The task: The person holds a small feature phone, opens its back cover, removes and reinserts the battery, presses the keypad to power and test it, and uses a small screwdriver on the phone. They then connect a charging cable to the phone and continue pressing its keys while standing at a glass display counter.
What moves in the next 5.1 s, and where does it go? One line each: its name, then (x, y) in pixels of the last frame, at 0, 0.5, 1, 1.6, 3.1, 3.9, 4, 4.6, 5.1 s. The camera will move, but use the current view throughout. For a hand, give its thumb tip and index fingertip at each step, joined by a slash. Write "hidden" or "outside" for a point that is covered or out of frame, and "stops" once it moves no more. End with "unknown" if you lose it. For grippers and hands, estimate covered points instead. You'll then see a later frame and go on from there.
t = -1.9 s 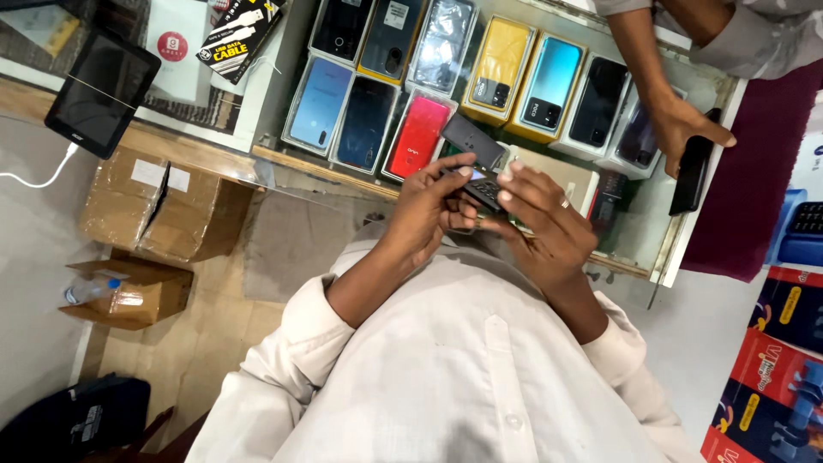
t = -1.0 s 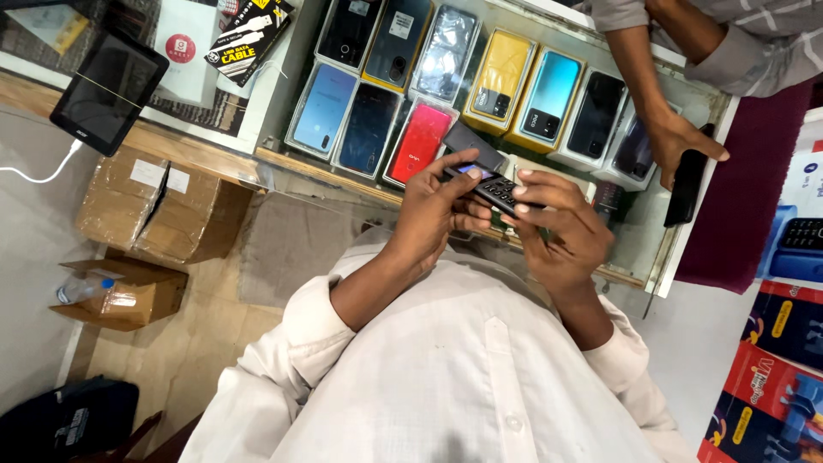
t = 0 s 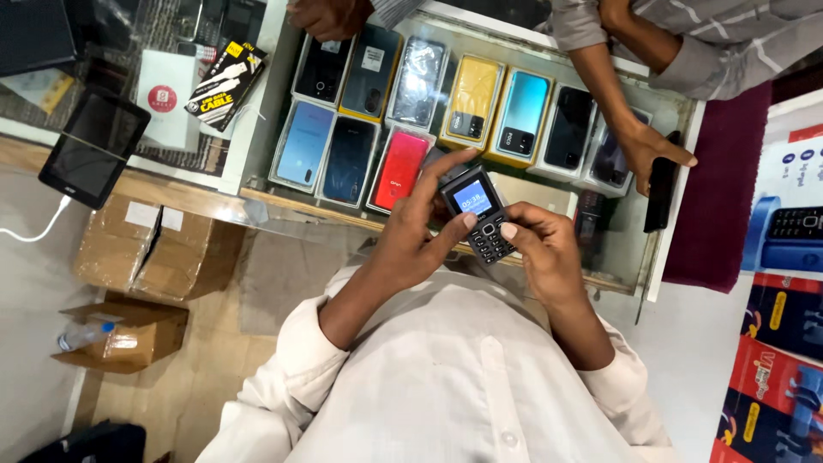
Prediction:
black feature phone with open back: (478, 213) (490, 196) (369, 216) (381, 229) (453, 211) (418, 221) (414, 220) (429, 230) (434, 230)
small green-handled screwdriver: hidden hidden (495, 228) (495, 228) (495, 228) (495, 228) (495, 228) (534, 240) (500, 222)
left hand: (476, 215)/(467, 147) (489, 204)/(468, 158) (375, 214)/(387, 194) (387, 234)/(407, 196) (433, 168)/(486, 171) (395, 174)/(447, 179) (390, 174)/(443, 182) (407, 181)/(460, 195) (416, 186)/(462, 194)
right hand: (508, 227)/(498, 219) (498, 224)/(504, 210) (511, 223)/(514, 217) (457, 185)/(461, 182) (488, 185)/(492, 176) (508, 235)/(518, 238) (493, 242)/(510, 245) (533, 250)/(542, 238) (504, 234)/(511, 217)

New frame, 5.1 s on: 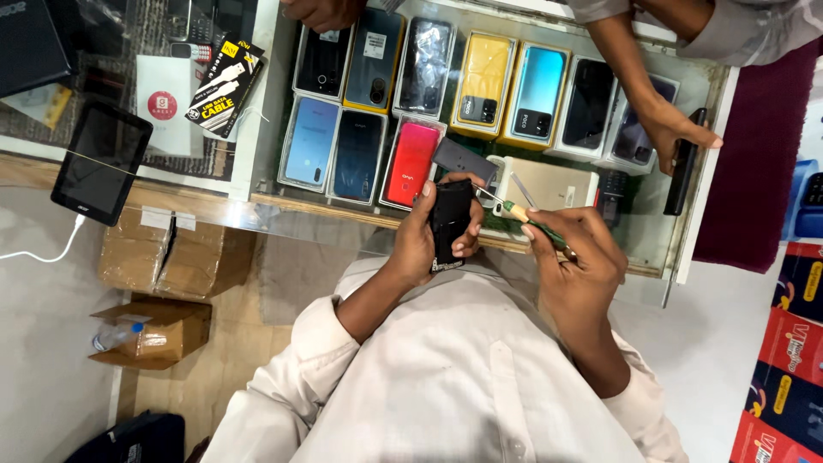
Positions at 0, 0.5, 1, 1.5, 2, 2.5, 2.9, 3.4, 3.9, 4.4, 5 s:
black feature phone with open back: (450, 224) (454, 220) (451, 228) (449, 227) (449, 223) (448, 224) (446, 221) (449, 221) (402, 214) (399, 222) (478, 241)
small green-handled screwdriver: (522, 215) (521, 214) (512, 220) (506, 220) (506, 217) (504, 213) (500, 210) (499, 204) (483, 162) (472, 152) (518, 191)
left hand: (428, 178)/(477, 183) (440, 188)/(479, 189) (447, 198)/(473, 208) (446, 194)/(467, 211) (445, 192)/(466, 210) (444, 190)/(465, 209) (442, 189)/(465, 209) (444, 188)/(468, 207) (375, 177)/(408, 173) (366, 176)/(414, 178) (460, 167)/(518, 179)
right hand: (526, 225)/(534, 207) (528, 227)/(527, 216) (502, 224)/(514, 218) (497, 221)/(506, 217) (498, 216)/(504, 212) (492, 212)/(502, 209) (490, 206)/(499, 208) (496, 199)/(500, 202) (472, 165)/(478, 153) (469, 156)/(470, 146) (498, 198)/(501, 189)

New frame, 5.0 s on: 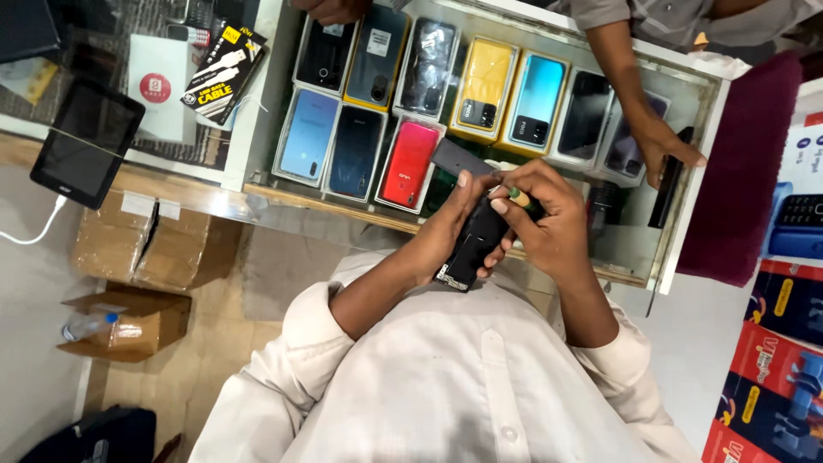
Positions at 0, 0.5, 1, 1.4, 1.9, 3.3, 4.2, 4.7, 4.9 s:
black feature phone with open back: (475, 243) (484, 252) (481, 252) (480, 230) (477, 222) (486, 215) stops
small green-handled screwdriver: (517, 195) (541, 215) (570, 212) (545, 254) (538, 254) (547, 250) (539, 237) stops
left hand: (461, 168)/(517, 183) (484, 186)/(528, 191) (503, 212)/(532, 198) (491, 211)/(513, 190) (487, 217)/(504, 204) (496, 212)/(509, 202) (491, 213)/(501, 206) stops
right hand: (497, 201)/(500, 193) (511, 212)/(513, 201) (568, 204)/(562, 176) (539, 260)/(554, 245) (535, 257)/(549, 243) (543, 250)/(556, 241) (537, 230)/(544, 231) (538, 226)/(543, 228) (531, 232)/(539, 225)

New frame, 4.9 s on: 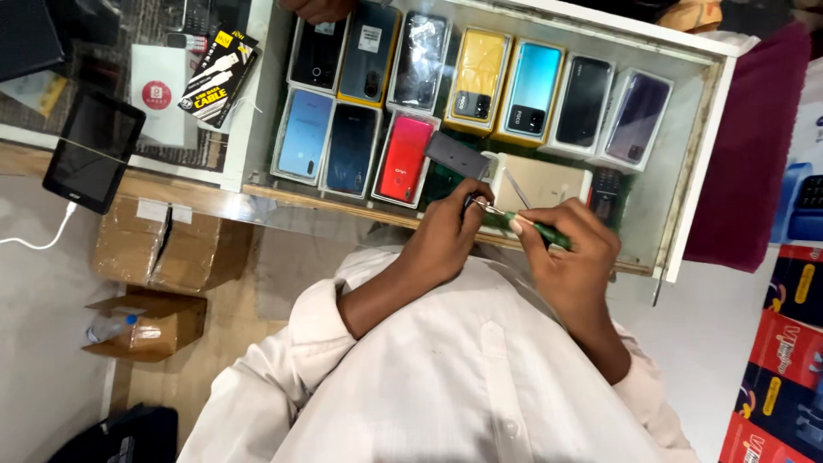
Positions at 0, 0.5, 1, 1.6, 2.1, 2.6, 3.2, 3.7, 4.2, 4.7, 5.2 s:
black feature phone with open back: (472, 205) (471, 206) (470, 204) (461, 203) (398, 219) (385, 213) (439, 196) (482, 212) (462, 214) (414, 174) (400, 164)
small green-handled screwdriver: (526, 225) (528, 227) (524, 227) (514, 222) (498, 184) (478, 159) (499, 192) (540, 213) (546, 207) (501, 195) (473, 188)
left hand: (477, 202)/(486, 197) (477, 202)/(484, 198) (473, 203)/(479, 199) (468, 203)/(476, 199) (376, 179)/(427, 179) (348, 173)/(413, 180) (461, 187)/(466, 176) (512, 209)/(509, 197) (484, 200)/(478, 188) (439, 163)/(434, 151) (428, 166)/(426, 157)
right hand: (521, 220)/(529, 212) (519, 224)/(524, 217) (514, 222)/(519, 213) (504, 218)/(506, 210) (485, 186)/(493, 176) (468, 164)/(474, 159) (487, 195)/(489, 189) (522, 215)/(531, 207) (539, 214)/(541, 198) (492, 193)/(496, 184) (465, 188)/(470, 176)

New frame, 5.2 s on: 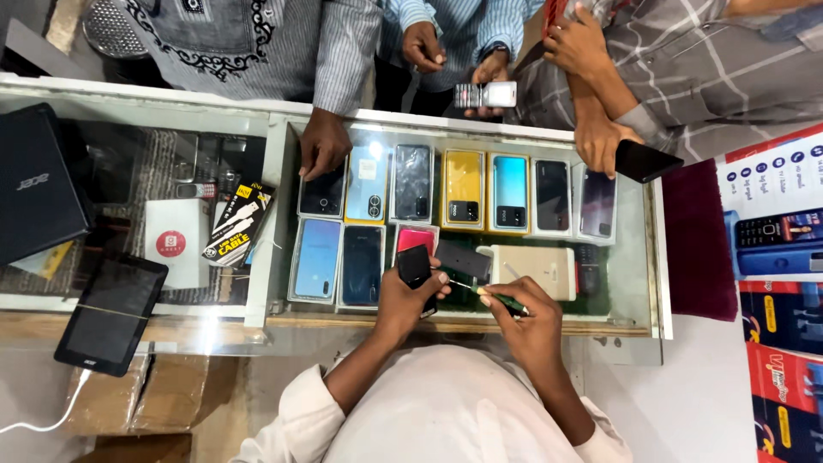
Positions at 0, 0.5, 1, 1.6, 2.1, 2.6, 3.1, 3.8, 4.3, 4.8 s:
black feature phone with open back: (417, 278) (429, 273) (440, 279) (426, 273) (434, 275) (411, 279) (414, 274) stops
small green-handled screwdriver: (494, 296) (503, 297) (518, 306) (492, 297) (487, 293) (463, 297) stops
left hand: (444, 277)/(438, 268) (456, 280)/(451, 268) (421, 245)/(454, 264) (399, 240)/(452, 259) (413, 246)/(456, 264) (425, 278)/(432, 285) stops
right hand: (487, 297)/(489, 286) (495, 300)/(501, 292) (513, 309)/(518, 303) (487, 302)/(493, 290) (482, 299)/(489, 287) (449, 293)/(459, 296) (452, 292)/(462, 299) (452, 290)/(462, 296) (449, 291)/(459, 296) (449, 295)/(456, 296)

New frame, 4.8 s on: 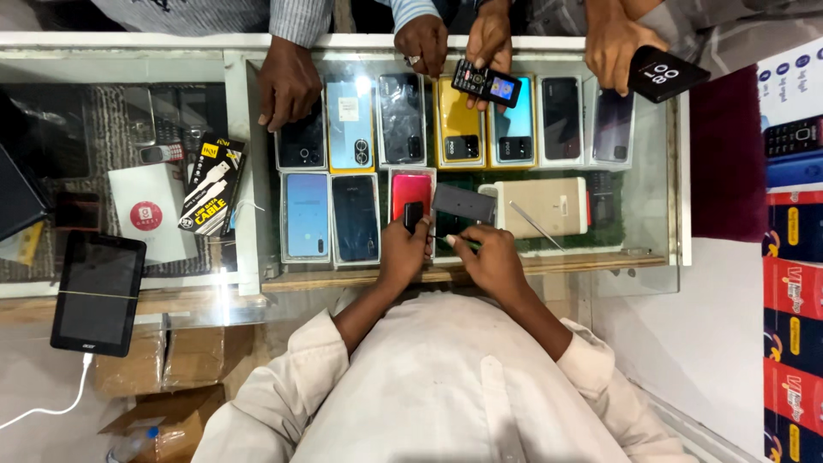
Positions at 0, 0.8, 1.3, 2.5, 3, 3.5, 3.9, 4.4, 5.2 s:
black feature phone with open back: (413, 219) (414, 215) (417, 217) (423, 217) (413, 222) (409, 230) (406, 237) (402, 247) (402, 247)
small green-handled screwdriver: (460, 242) (460, 238) (525, 227) hidden (567, 220) (567, 220) (567, 220) hidden hidden
black keypad phone with lit blue screen: (486, 84) (486, 84) (486, 84) (513, 93) (558, 115) (521, 264) (419, 331) outside outside
left hand: (425, 219)/(432, 226) (426, 215)/(430, 222) (426, 210)/(414, 204) (431, 227)/(405, 193) (421, 220)/(391, 198) (447, 215)/(454, 190) (390, 257)/(392, 223) (220, 379)/(240, 341) outside/(55, 401)
right hand: (451, 240)/(459, 240) (448, 236)/(460, 238) (516, 222)/(511, 204) (497, 87)/(500, 90) (537, 100)/(533, 100) (474, 175)/(454, 181) (406, 208)/(391, 222) (244, 310)/(244, 323) (57, 376)/(72, 390)

